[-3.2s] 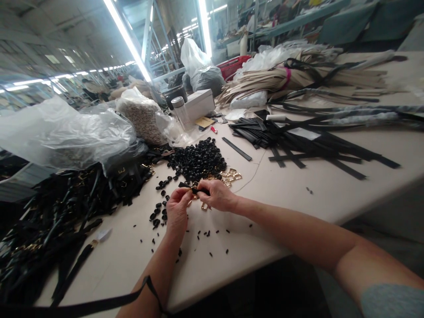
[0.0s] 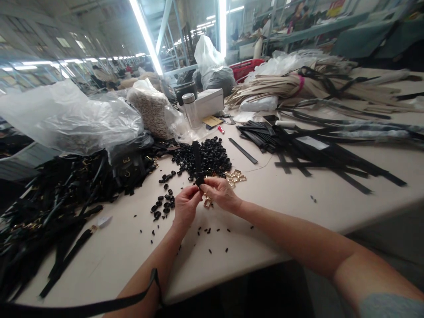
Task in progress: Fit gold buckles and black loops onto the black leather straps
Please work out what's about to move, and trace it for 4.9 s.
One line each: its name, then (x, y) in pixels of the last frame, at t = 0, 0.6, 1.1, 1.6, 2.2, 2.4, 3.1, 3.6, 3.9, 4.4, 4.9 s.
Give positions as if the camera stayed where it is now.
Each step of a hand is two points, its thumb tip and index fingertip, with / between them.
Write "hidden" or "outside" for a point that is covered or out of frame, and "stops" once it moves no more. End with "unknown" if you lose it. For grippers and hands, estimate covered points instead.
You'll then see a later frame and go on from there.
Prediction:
black leather strap: (197, 166) (202, 172) (187, 171) (189, 172) (191, 174) (189, 172) (178, 190) (178, 191) (181, 194) (182, 185) (181, 183)
black loop: hidden (164, 188) (186, 194) (194, 186) (199, 186) (201, 188) (193, 196) (196, 194) (195, 195) (199, 188) (199, 188)
left hand: (203, 190)/(203, 189) (166, 188)/(164, 191) (188, 194)/(186, 195) (193, 185)/(191, 186) (200, 191)/(197, 186) (201, 193)/(200, 188) (199, 203)/(201, 193) (193, 190)/(198, 191) (190, 188)/(197, 191) (196, 187)/(197, 187) (199, 188)/(199, 185)
right hand: (200, 185)/(201, 191) (205, 179)/(210, 187) (202, 184)/(209, 191) (200, 186)/(206, 193) (201, 190)/(203, 195) (202, 194)/(199, 195) (199, 199)/(198, 203) (201, 197)/(202, 201) (203, 197)/(202, 201) (205, 189)/(206, 195) (202, 189)/(205, 194)

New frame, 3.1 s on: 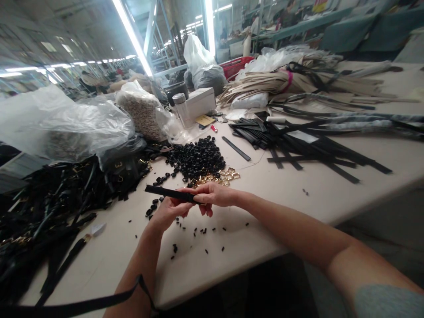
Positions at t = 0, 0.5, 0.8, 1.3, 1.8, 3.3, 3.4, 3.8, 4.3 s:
black leather strap: (170, 193) (171, 194) (174, 196) (175, 187) (174, 185) hidden hidden hidden hidden
black leather strap: (236, 148) (236, 148) (236, 148) (236, 148) (236, 148) (236, 148) (236, 148) (231, 147) (215, 164)
black loop: (187, 197) (189, 195) (189, 196) (193, 189) (192, 188) hidden hidden hidden hidden
left hand: (193, 204)/(195, 193) (186, 191)/(192, 191) (183, 189)/(190, 192) (189, 188)/(191, 187) (192, 189)/(193, 186) unknown
right hand: (191, 200)/(192, 204) (194, 198)/(196, 201) (196, 197)/(196, 201) (199, 190)/(201, 195) (196, 189)/(199, 195) (240, 141)/(238, 144) (248, 140)/(245, 142) (242, 154)/(242, 156) (220, 166)/(215, 167)

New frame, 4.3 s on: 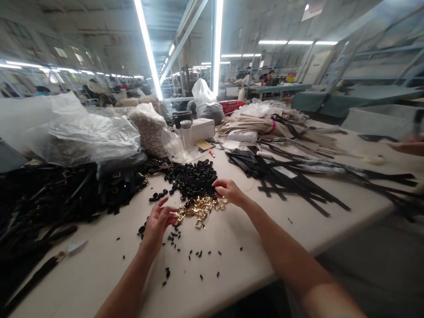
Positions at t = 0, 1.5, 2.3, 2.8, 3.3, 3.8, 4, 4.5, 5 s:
black leather strap: (213, 186) (193, 210) (202, 217) (217, 202) (207, 210) (200, 212) (200, 212) (199, 220) (200, 218)
black loop: hidden hidden hidden (151, 216) (165, 211) (181, 213) (183, 214) (188, 227) (188, 219)
left hand: (170, 206)/(168, 199) (167, 207)/(159, 199) (186, 214)/(182, 203) (149, 218)/(149, 218) (165, 209)/(161, 212) (180, 214)/(179, 214) (182, 215)/(180, 216) (188, 231)/(186, 224) (188, 220)/(184, 218)
right hand: (219, 189)/(213, 189) (195, 210)/(196, 213) (188, 222)/(188, 221) (201, 203)/(203, 208) (196, 211)/(195, 213) (192, 212)/(194, 213) (192, 212)/(194, 214) (195, 226)/(195, 226) (192, 220)/(194, 220)

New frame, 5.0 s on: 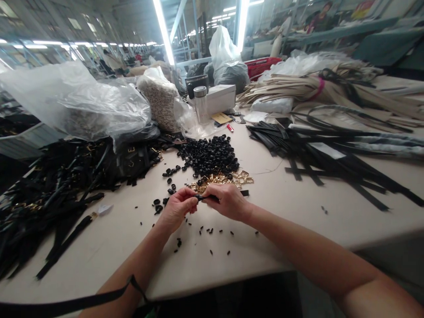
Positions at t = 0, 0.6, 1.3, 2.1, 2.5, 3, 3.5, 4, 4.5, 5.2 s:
black leather strap: (212, 198) (197, 199) (206, 203) (233, 184) (238, 185) (205, 188) (207, 192) (206, 194) (205, 193) (203, 192)
gold buckle: hidden hidden hidden (211, 197) (216, 197) (196, 186) (202, 191) (203, 193) (203, 191) (199, 189)
left hand: (198, 199)/(195, 197) (203, 200)/(200, 197) (203, 202)/(198, 214) (213, 205)/(210, 202) (216, 205)/(214, 202) (197, 187)/(194, 181) (203, 192)/(201, 186) (203, 194)/(203, 189) (205, 196)/(201, 191) (198, 190)/(194, 189)
right hand: (203, 200)/(205, 199) (204, 195)/(198, 187) (210, 206)/(218, 211) (215, 180)/(216, 181) (214, 180)/(213, 180) (207, 191)/(204, 192) (206, 195)/(205, 197) (205, 198)/(207, 203) (204, 194)/(211, 201) (209, 196)/(210, 200)

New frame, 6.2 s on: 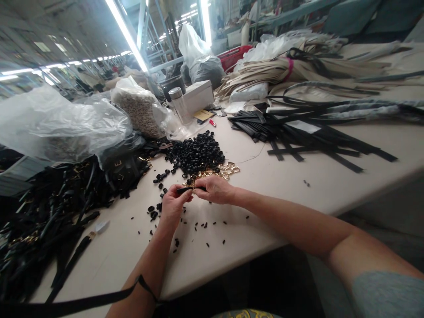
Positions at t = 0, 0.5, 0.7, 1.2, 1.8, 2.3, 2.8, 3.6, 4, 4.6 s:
black leather strap: (187, 190) (198, 192) (202, 196) (203, 191) (188, 173) (187, 157) (186, 163) (179, 171) (182, 177) (186, 173)
gold buckle: (191, 188) (193, 193) (195, 197) (197, 195) (191, 187) (198, 177) (198, 179) (196, 182) (197, 185) hidden
black loop: hidden hidden hidden hidden hidden hidden (170, 192) (186, 183) (190, 186) (193, 183)
left hand: (193, 191)/(186, 191) (192, 193)/(192, 186) (197, 199)/(195, 193) (199, 198)/(197, 198) (193, 188)/(193, 188) (174, 185)/(175, 185) (169, 192)/(171, 192) (185, 182)/(184, 182) (186, 186)/(187, 184) (191, 186)/(189, 183)
right hand: (195, 191)/(200, 195) (197, 195)/(203, 198) (198, 201)/(202, 204) (199, 193)/(201, 188) (188, 189)/(187, 187) (194, 178)/(199, 180) (193, 181)/(200, 182) (190, 187)/(197, 188) (194, 190)/(199, 191) (192, 187)/(196, 188)

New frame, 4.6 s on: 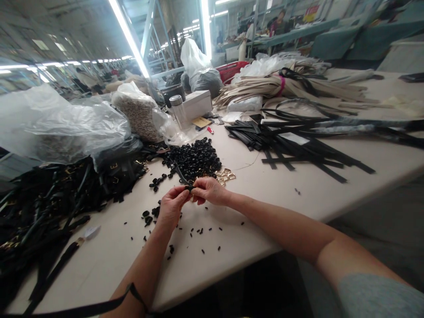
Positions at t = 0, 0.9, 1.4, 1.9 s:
black leather strap: (183, 178) (166, 190) (171, 199) (170, 187)
black loop: (189, 188) (187, 195) (185, 199) hidden
right hand: (189, 192)/(193, 193) (187, 199)/(190, 201) (188, 202)/(191, 203) (189, 192)/(185, 192)

